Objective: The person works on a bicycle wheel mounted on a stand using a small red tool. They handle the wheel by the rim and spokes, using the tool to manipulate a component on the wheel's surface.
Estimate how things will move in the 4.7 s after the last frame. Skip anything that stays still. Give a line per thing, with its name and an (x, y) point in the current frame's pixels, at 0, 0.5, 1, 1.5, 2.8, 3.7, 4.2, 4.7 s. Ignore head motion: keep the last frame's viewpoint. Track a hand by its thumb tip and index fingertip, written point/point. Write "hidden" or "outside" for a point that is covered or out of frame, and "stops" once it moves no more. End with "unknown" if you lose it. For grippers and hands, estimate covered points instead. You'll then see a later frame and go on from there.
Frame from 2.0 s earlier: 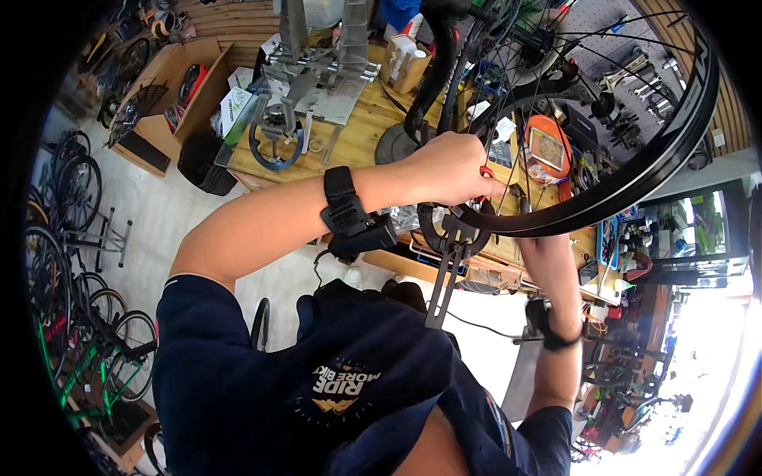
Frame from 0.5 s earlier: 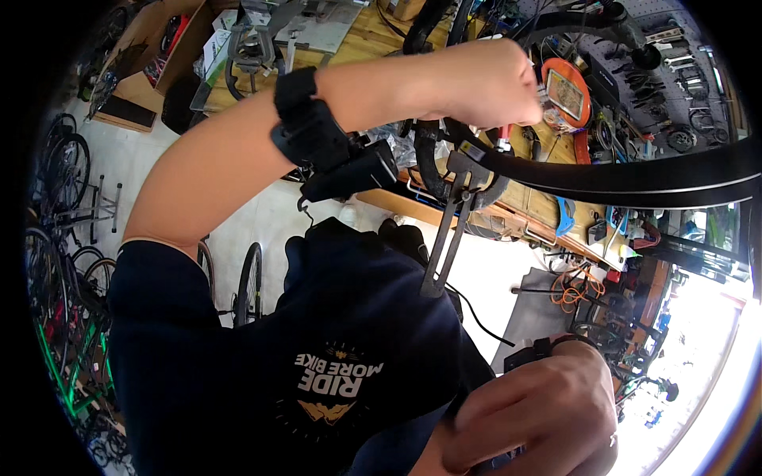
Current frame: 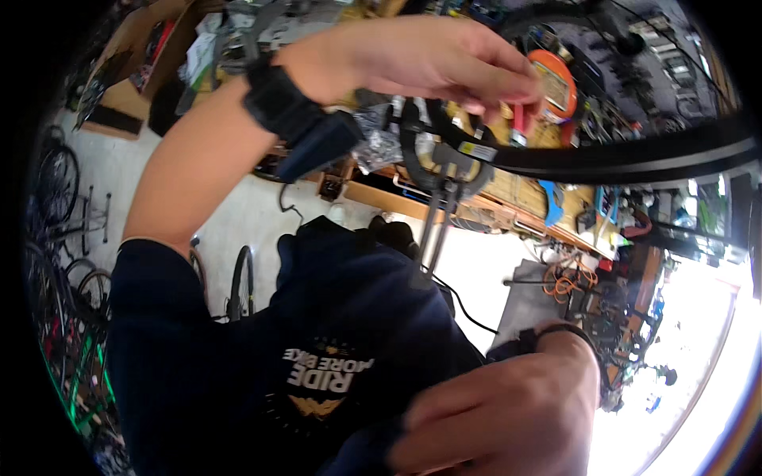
small red spoke wrench: (518, 121) (468, 102) (466, 116) (560, 113) (455, 114) (421, 66) (386, 76) (246, 165)
black Warrior bicycle wheel: (589, 54) (589, 63) (586, 46) (590, 28) (610, 34) (612, 17) (613, 8) outside
left hand: (538, 105)/(540, 120) (507, 115)/(447, 104) (489, 111)/(460, 98) (570, 79)/(588, 104) (453, 108)/(446, 104) (400, 64)/(404, 63) (366, 77)/(372, 70) (240, 169)/(243, 170)
right hand: outside outside (575, 381)/(551, 378) (528, 311)/(527, 272) (468, 103)/(461, 94) (542, 84)/(533, 108) unknown

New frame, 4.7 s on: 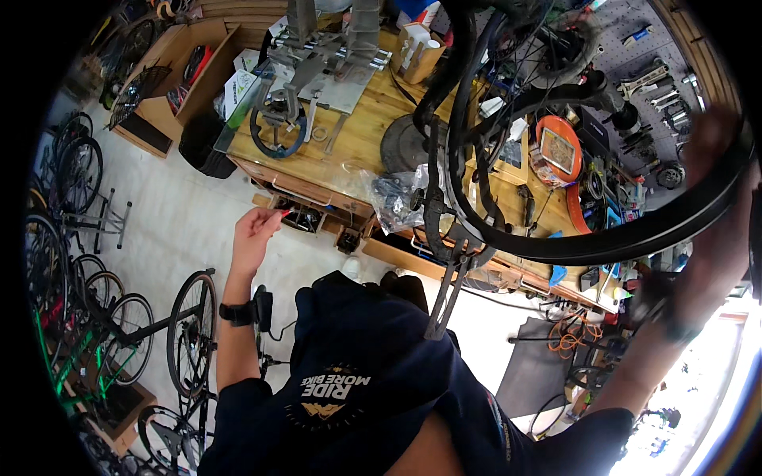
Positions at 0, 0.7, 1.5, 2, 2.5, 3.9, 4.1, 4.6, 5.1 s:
small red spoke wrench: (283, 213) (321, 173) (415, 175) (477, 174) (494, 184) (502, 200) (503, 200) (497, 203) (505, 200)
black Warrior bicycle wheel: (595, 107) (599, 107) (602, 114) (605, 120) (613, 122) (614, 116) (616, 114) (611, 115) (610, 108)
left hand: (278, 216)/(279, 216) (311, 182)/(311, 173) (421, 193)/(427, 175) (483, 193)/(483, 181) (510, 205)/(494, 205) (506, 190)/(510, 205) (505, 189)/(508, 205) (503, 179)/(500, 180) (557, 156)/(519, 140)
right hand: (734, 128)/(701, 95) (476, 252)/(489, 231) (491, 252)/(499, 237) (490, 254)/(499, 239) (488, 257)/(499, 239) (503, 259)/(514, 245) (517, 267)/(523, 241) (511, 188)/(490, 174) (525, 205)/(489, 186)

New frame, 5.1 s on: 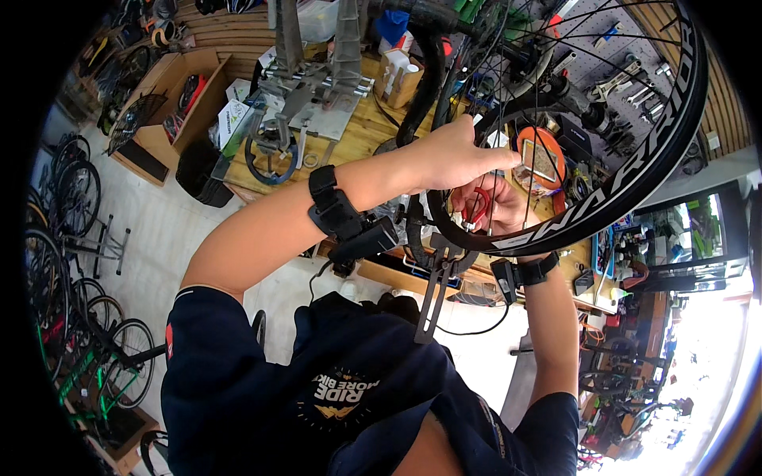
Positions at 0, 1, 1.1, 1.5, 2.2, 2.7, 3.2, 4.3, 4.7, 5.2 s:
small red spoke wrench: (477, 206) (467, 197) (466, 203) (453, 198) (457, 201) (460, 197) (458, 203) (452, 194) (450, 191) (479, 201)
black Warrior bicycle wheel: (566, 107) (563, 111) (564, 113) (563, 111) (564, 115) (563, 116) (566, 121) (507, 98) (443, 65) (439, 71)
left hand: (519, 159)/(487, 150) (506, 170)/(478, 150) (511, 172)/(481, 154) (505, 172)/(471, 144) (500, 169)/(466, 148) (506, 170)/(470, 149) (506, 168)/(473, 156) (486, 160)/(472, 154) (456, 148)/(448, 134) (467, 163)/(459, 141)
right hand: (495, 208)/(463, 195) (460, 197)/(463, 200) (468, 199)/(465, 199) (463, 195)/(457, 183) (464, 193)/(459, 191) (459, 186)/(462, 183) (453, 189)/(459, 186) (444, 200)/(434, 196) (443, 199)/(435, 205) (477, 195)/(462, 200)

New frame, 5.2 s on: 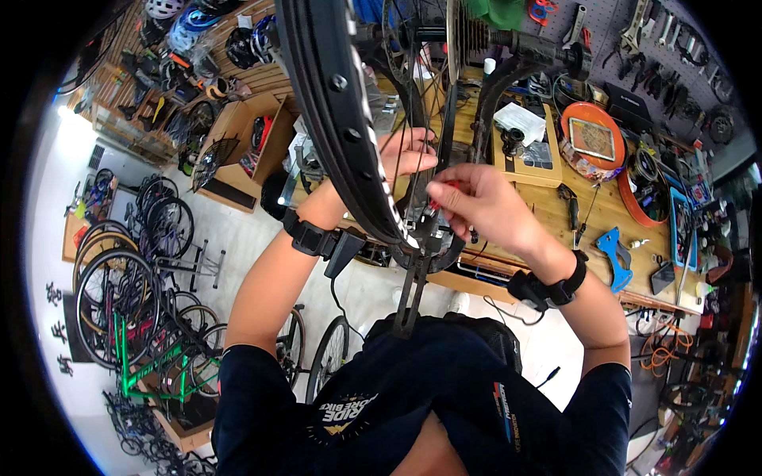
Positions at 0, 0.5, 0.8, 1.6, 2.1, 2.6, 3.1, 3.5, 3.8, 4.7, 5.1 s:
black Warrior bicycle wheel: (381, 83) (515, 90) (537, 86) (506, 76) (507, 69) (505, 76) (493, 78) (499, 82) (522, 77) (538, 83) (543, 88)
left hand: (430, 159)/(436, 137) (456, 163)/(452, 147) (460, 166)/(457, 143) (197, 340)/(236, 356) (237, 421)/(288, 451) (240, 439)/(301, 473) (238, 346)/(300, 370) (406, 173)/(417, 156) (442, 153)/(450, 141) (451, 201)/(439, 196) (456, 195)/(453, 187)
right hand: (431, 188)/(432, 196) (416, 192)/(432, 188) (419, 200)/(441, 193) (427, 200)/(432, 193) (430, 198)/(433, 190) (436, 191)/(438, 189) (435, 187)/(432, 196) (420, 195)/(446, 209) (441, 199)/(452, 192) (449, 198)/(460, 195) (471, 195)/(475, 193)

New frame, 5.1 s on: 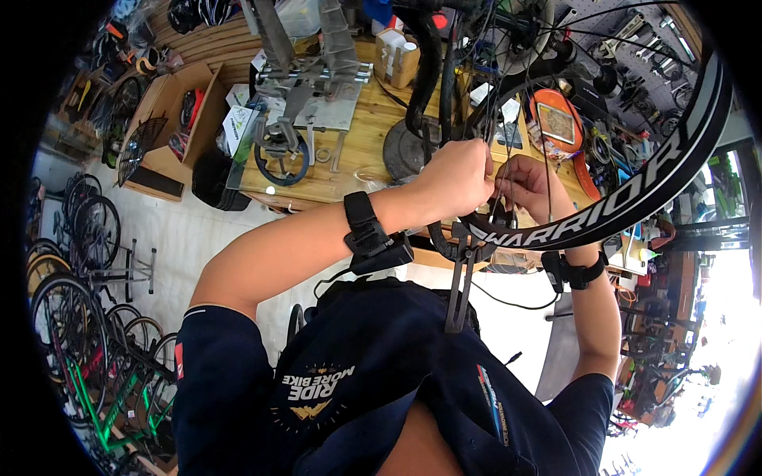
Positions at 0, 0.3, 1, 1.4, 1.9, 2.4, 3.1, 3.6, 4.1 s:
small red spoke wrench: (488, 180) (481, 178) (477, 174) (478, 176) (539, 184) (521, 186) (500, 180) (497, 193) (497, 191)
left hand: (488, 182)/(481, 173) (489, 199)/(492, 190) (491, 189)/(451, 181) (504, 194)/(505, 190) (556, 175)/(576, 185) (541, 175)/(537, 198) (515, 194)/(524, 191) (504, 188)/(526, 190) (508, 204)/(507, 198)
right hand: (497, 182)/(498, 180) (516, 202)/(516, 197) (515, 194)/(515, 194) (511, 198)/(511, 187) (502, 203)/(504, 171) (489, 212)/(487, 187) (484, 194)/(477, 173) (498, 189)/(475, 184) (485, 201)/(483, 188)

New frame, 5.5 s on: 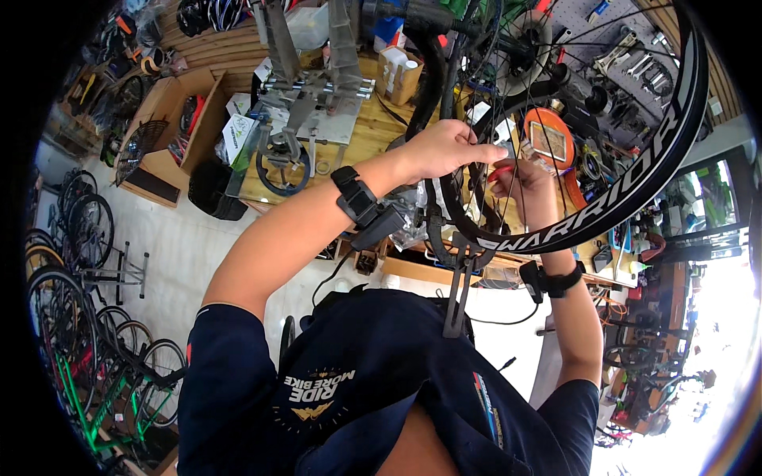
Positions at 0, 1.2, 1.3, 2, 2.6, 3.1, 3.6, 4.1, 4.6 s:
small red spoke wrench: (501, 174) (466, 185) (466, 186) (467, 193) (489, 192) (505, 192) (494, 196) (533, 222) hidden
black Warrior bicycle wheel: (569, 101) (571, 110) (572, 112) (575, 116) (573, 113) (565, 110) (570, 103) (565, 108) (575, 113)
left hand: (500, 155)/(469, 162) (510, 158)/(478, 163) (510, 157)/(479, 163) (510, 158)/(478, 165) (502, 159)/(471, 163) (492, 134)/(482, 136) (486, 171)/(470, 134) (512, 126)/(482, 115) (524, 171)/(493, 147)
right hand: (503, 165)/(496, 167) (457, 192)/(465, 186) (457, 190)/(465, 183) (462, 203)/(452, 199) (497, 159)/(488, 152) (513, 187)/(502, 173) (500, 192)/(495, 182) (534, 228)/(532, 214) (527, 269)/(531, 254)

